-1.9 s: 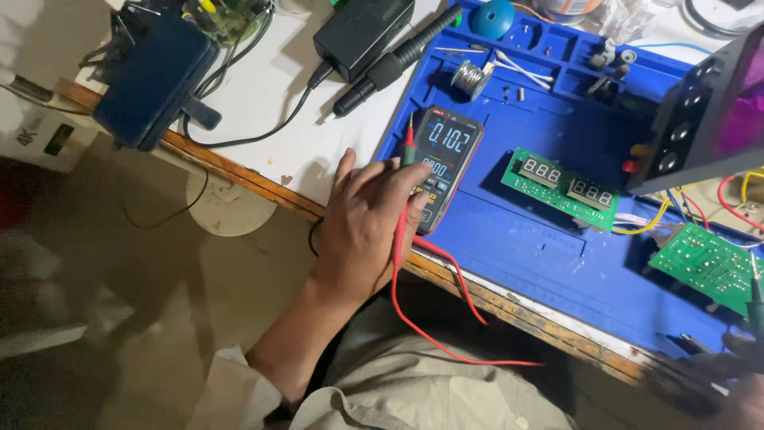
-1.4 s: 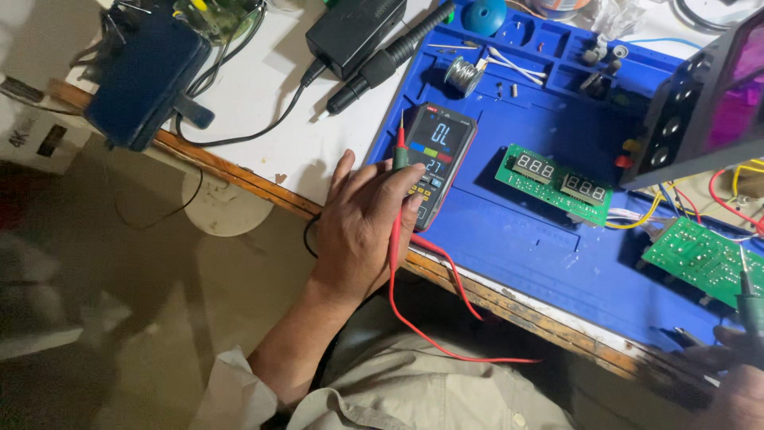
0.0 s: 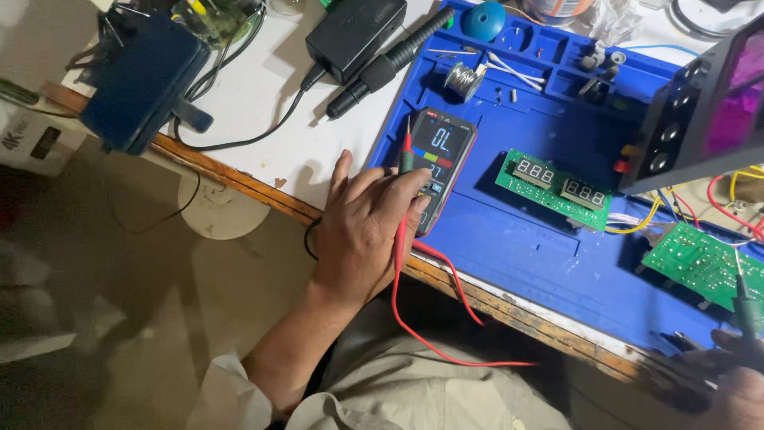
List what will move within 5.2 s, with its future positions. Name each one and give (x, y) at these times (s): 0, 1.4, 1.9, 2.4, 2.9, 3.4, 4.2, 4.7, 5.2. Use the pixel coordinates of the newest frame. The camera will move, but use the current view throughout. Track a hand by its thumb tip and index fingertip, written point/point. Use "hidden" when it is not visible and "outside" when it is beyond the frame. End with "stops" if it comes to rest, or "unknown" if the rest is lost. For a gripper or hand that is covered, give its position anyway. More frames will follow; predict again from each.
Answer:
red multimeter probe: (405, 177) (400, 177) (400, 178) (403, 177) (401, 178) (404, 176) (406, 173) (403, 176) (436, 191)
left hand: (425, 206)/(428, 182) (423, 205)/(422, 180) (424, 207)/(422, 180) (424, 207)/(425, 181) (424, 207)/(423, 180) (424, 206)/(426, 180) (427, 203)/(427, 179) (424, 207)/(424, 180) (454, 243)/(455, 199)
right hand: (728, 339)/(713, 333) (747, 375)/(716, 345) (742, 364)/(718, 336) (751, 377)/(718, 347) (753, 375)/(717, 346) (751, 371)/(717, 342) (756, 365)/(716, 342) (755, 375)/(729, 343) (752, 382)/outside

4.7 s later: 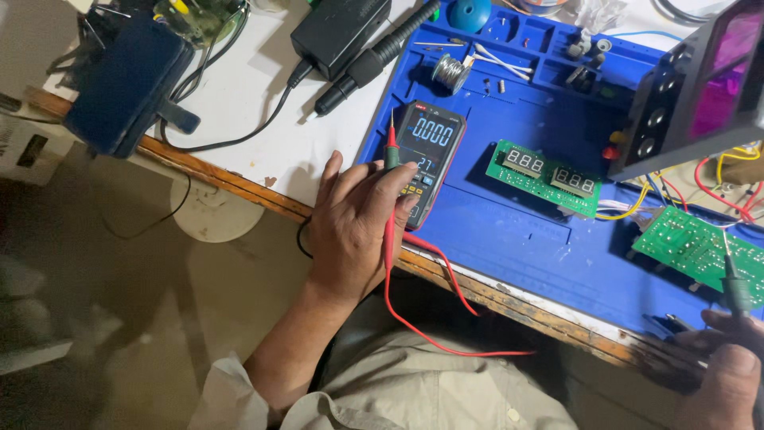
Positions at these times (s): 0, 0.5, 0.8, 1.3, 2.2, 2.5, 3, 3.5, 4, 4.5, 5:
red multimeter probe: (392, 172) (424, 186) (647, 289) (647, 273) (643, 268) (642, 268) (641, 267) (641, 268) (642, 271) (645, 273) (635, 281)
black multimeter probe: (735, 293) (739, 303) (727, 289) (698, 289) (691, 287) (690, 287) (697, 280) (701, 281) (701, 281) (695, 286) (690, 301)
left hand: (414, 202)/(413, 175) (444, 238)/(444, 193) (644, 331)/(667, 297) (640, 312)/(661, 277) (637, 304)/(658, 267) (640, 303)/(657, 267) (648, 296)/(664, 260) (649, 298)/(665, 259) (650, 300)/(668, 262) (650, 306)/(668, 271) (633, 305)/(651, 281)
right hand: (744, 356)/(719, 326) (740, 364)/(758, 337) (725, 354)/(748, 328) (701, 355)/(715, 330) (696, 349)/(704, 325) (696, 349)/(703, 325) (712, 344)/(718, 312) (718, 340)/(694, 312) (718, 348)/(715, 309) (702, 348)/(711, 325) (707, 356)/(709, 344)

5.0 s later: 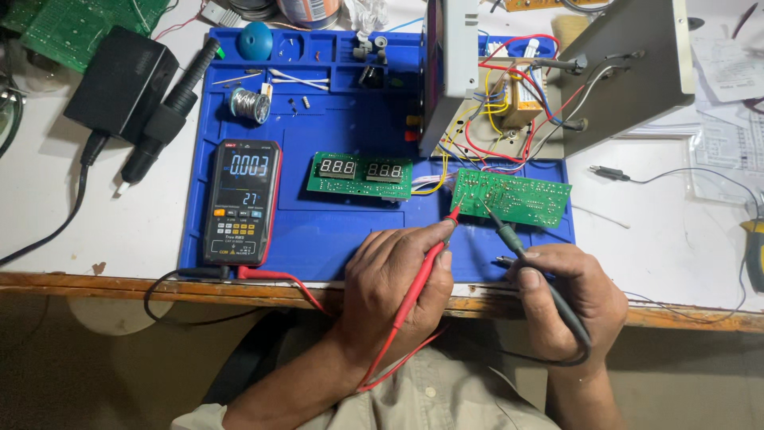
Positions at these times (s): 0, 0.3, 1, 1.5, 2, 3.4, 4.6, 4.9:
black multimeter probe: (509, 236) (505, 235) (507, 229) (526, 226) (525, 226) (514, 232) stops
right hand: (531, 278)/(532, 267) (528, 276)/(528, 264) (535, 265)/(531, 253) (555, 260)/(535, 255) (551, 256)/(528, 273) (537, 267)/(539, 254) stops

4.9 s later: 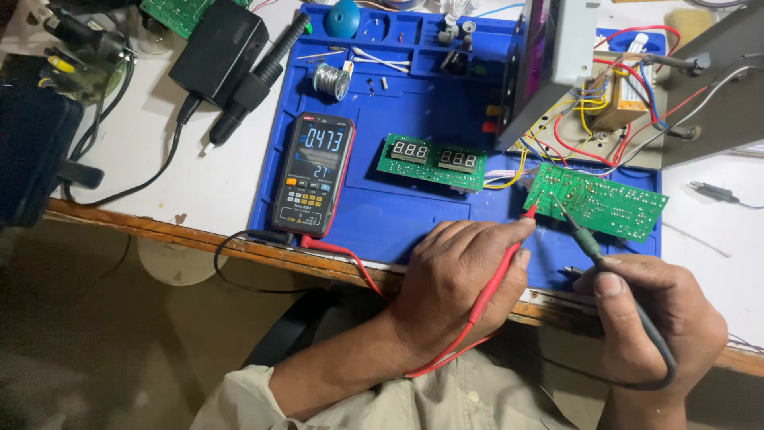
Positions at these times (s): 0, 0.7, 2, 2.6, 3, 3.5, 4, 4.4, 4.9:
right hand: (609, 280)/(612, 267) (611, 280)/(614, 265) (610, 281)/(615, 267) (611, 280)/(618, 267) (610, 278)/(617, 266) (614, 281)/(618, 267) (622, 275)/(589, 287) (625, 280)/(614, 266) (622, 280)/(622, 263)

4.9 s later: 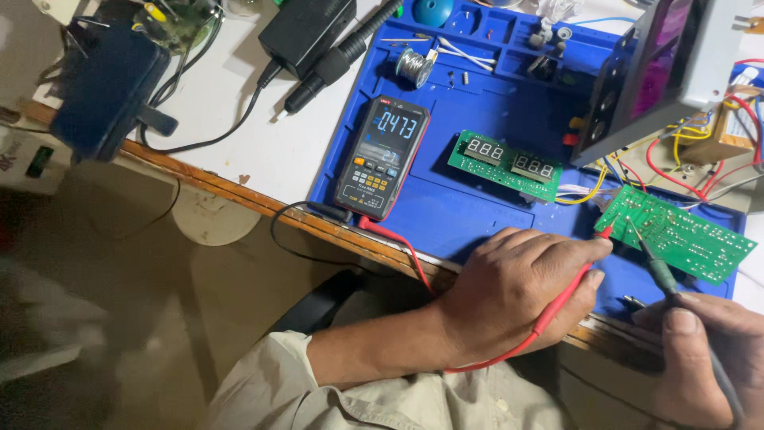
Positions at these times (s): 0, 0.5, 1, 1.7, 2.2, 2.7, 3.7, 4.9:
red multimeter probe: (590, 259) (586, 263) (593, 264) (620, 256) (619, 256) (623, 259) (631, 261) (619, 262)
black multimeter probe: (661, 275) (649, 278) (680, 286) (671, 282) (668, 282) (681, 280) (688, 289) (680, 279)
left hand: (598, 284)/(609, 258) (590, 286)/(602, 264) (588, 288)/(606, 263) (616, 279)/(635, 256) (614, 281)/(635, 257) (625, 278)/(641, 256) (630, 283)/(651, 258) (618, 283)/(635, 264)
right hand: (685, 325)/(686, 308) (664, 328)/(669, 315) (692, 336)/(699, 325) (688, 329)/(688, 320) (684, 330)/(684, 318) (706, 326)/(668, 325) (706, 329)/(711, 318) (700, 326)/(701, 316)

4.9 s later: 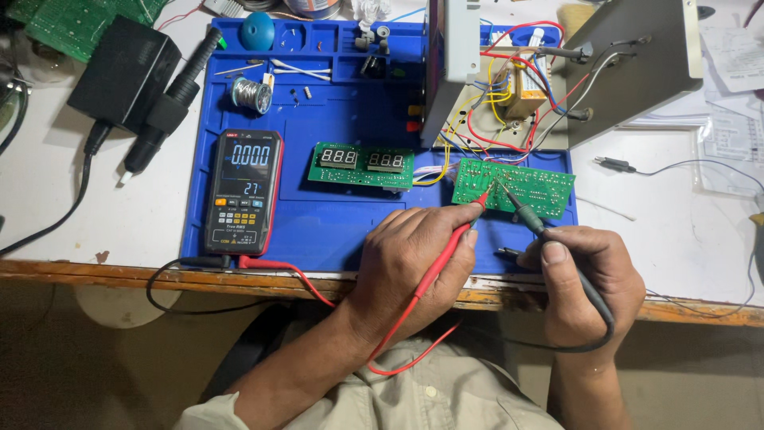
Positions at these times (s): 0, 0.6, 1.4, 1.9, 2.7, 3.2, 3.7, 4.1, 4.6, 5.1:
red multimeter probe: (467, 222) (471, 225) (457, 229) (458, 223) (446, 211) (430, 206) (442, 200) (434, 197) stops
black multimeter probe: (530, 219) (537, 221) (537, 222) (524, 217) (533, 216) (670, 206) (619, 192) (632, 197) (637, 210) (633, 222)
green circuit board with solder joints: (512, 189) (512, 189) (512, 189) (512, 189) (512, 189) (512, 189) (522, 190) (521, 200) (522, 205) (520, 208)
left hand: (472, 241)/(478, 220) (478, 241)/(481, 221) (460, 249)/(468, 226) (462, 247)/(468, 221) (449, 244)/(451, 208) (447, 248)/(448, 200) (463, 243)/(455, 190) (454, 235)/(451, 185) (449, 238)/(447, 188) (445, 236)/(443, 189)
right hand: (553, 254)/(553, 244) (562, 238)/(561, 224) (561, 262)/(559, 244) (538, 264)/(543, 241) (545, 267)/(554, 242) (632, 265)/(652, 233) (610, 243)/(616, 218) (621, 249)/(626, 226) (612, 267)/(628, 246) (605, 274)/(620, 258)

